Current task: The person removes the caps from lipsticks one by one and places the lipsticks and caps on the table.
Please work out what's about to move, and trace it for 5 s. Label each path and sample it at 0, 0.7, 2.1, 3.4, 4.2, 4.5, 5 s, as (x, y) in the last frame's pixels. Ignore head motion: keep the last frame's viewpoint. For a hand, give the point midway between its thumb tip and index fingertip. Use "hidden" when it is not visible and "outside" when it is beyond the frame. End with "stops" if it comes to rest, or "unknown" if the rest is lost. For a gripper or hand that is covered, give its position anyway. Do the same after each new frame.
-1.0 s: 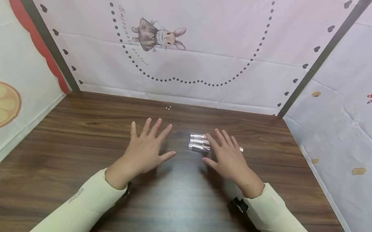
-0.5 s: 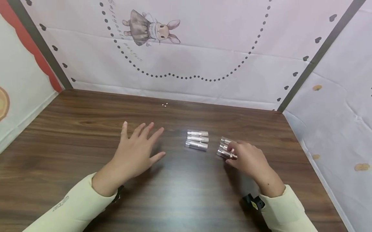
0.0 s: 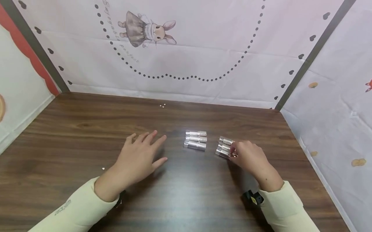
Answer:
red and silver lipstick: (228, 155) (227, 158) (196, 175) (193, 174) (192, 173) (194, 170) (197, 160)
clear lipstick cap: (220, 152) (218, 154) (182, 173) (181, 173) (178, 172) (177, 169) (177, 159)
left hand: (159, 147) (153, 144) (180, 174) (178, 174) (173, 170) (172, 169) (170, 158)
right hand: (223, 155) (220, 161) (185, 176) (186, 177) (186, 176) (189, 173) (190, 163)

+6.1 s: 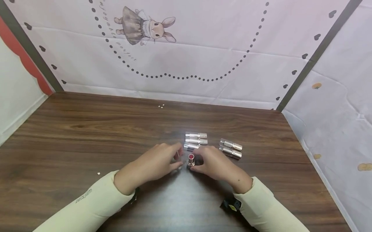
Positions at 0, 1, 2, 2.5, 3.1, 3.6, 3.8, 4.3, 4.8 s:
clear lipstick cap: (180, 159) (182, 161) (182, 161) (182, 162) (182, 162) (182, 162) (182, 162) (182, 162) (182, 167)
red and silver lipstick: (234, 153) (234, 153) (231, 151) (231, 152) (231, 155) (218, 155) (212, 153) (201, 152) (201, 153)
clear lipstick cap: (223, 150) (223, 150) (222, 149) (223, 149) (222, 152) (206, 151) (199, 149) (189, 148) (189, 149)
left hand: (175, 160) (174, 164) (175, 164) (174, 164) (174, 164) (175, 164) (175, 163) (173, 163) (178, 152)
right hand: (184, 165) (183, 166) (218, 151) (222, 152) (222, 156) (208, 156) (201, 154) (190, 153) (190, 155)

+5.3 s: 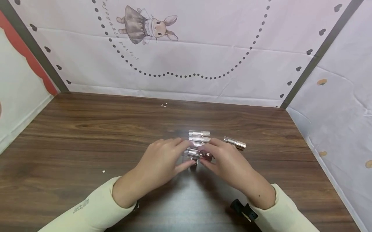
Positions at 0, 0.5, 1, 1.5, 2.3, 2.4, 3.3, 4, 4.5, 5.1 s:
red and silver lipstick: (202, 155) (200, 156) (198, 155) (199, 155) (198, 156) (199, 156) (201, 156) (202, 160) (202, 164) (199, 165)
clear lipstick cap: (191, 152) (188, 155) (187, 155) (187, 155) (187, 155) (187, 155) (186, 155) (184, 156) (184, 158) (183, 161)
left hand: (187, 154) (186, 157) (185, 155) (185, 155) (186, 156) (185, 155) (183, 154) (180, 155) (178, 157) (178, 160)
right hand: (191, 157) (189, 158) (189, 158) (190, 159) (190, 159) (191, 159) (191, 159) (194, 163) (193, 166) (193, 168)

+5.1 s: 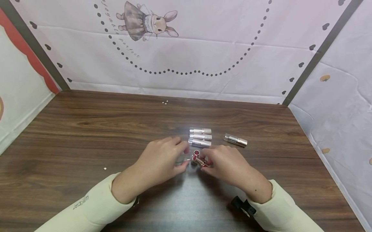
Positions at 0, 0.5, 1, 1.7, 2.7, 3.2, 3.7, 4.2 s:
red and silver lipstick: (200, 162) (199, 163) (197, 167) (197, 168) stops
clear lipstick cap: (184, 158) (180, 162) (181, 163) (184, 165) (185, 167) (185, 167) (183, 167) (184, 171)
left hand: (179, 157) (177, 160) (177, 161) (178, 165) (177, 166) (177, 165) (177, 165) (178, 156)
right hand: (194, 165) (194, 166) (192, 171) (192, 172) (193, 173) (195, 173) (211, 154) (226, 139)

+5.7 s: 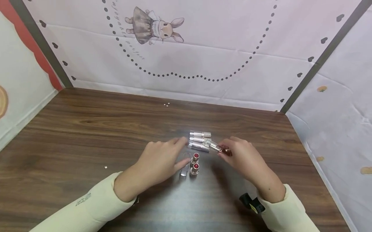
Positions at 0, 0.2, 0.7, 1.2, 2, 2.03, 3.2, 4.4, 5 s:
red and silver lipstick: (221, 149) (216, 155) (209, 161) (207, 161) (204, 164) stops
clear lipstick cap: (209, 143) (202, 150) (193, 160) (191, 159) (190, 162) stops
left hand: (181, 152) (185, 151) (186, 161) (184, 159) (187, 162) (187, 162) (185, 164) stops
right hand: (210, 153) (204, 157) (193, 162) (193, 163) (193, 167) stops

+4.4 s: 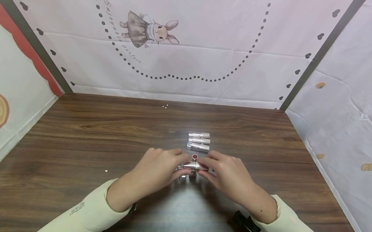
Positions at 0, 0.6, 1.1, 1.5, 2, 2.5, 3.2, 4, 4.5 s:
red and silver lipstick: (199, 166) (199, 167) (199, 166) (199, 167) (199, 167) (201, 165) (203, 170) (199, 176) (197, 179)
clear lipstick cap: (186, 166) (186, 166) (186, 165) (186, 166) (185, 167) (184, 165) (183, 170) (181, 173) (180, 175)
left hand: (183, 166) (183, 167) (182, 166) (183, 166) (182, 167) (180, 165) (177, 169) (175, 171) (174, 173)
right hand: (191, 168) (191, 170) (192, 170) (192, 170) (191, 169) (194, 168) (197, 171) (194, 178) (191, 180)

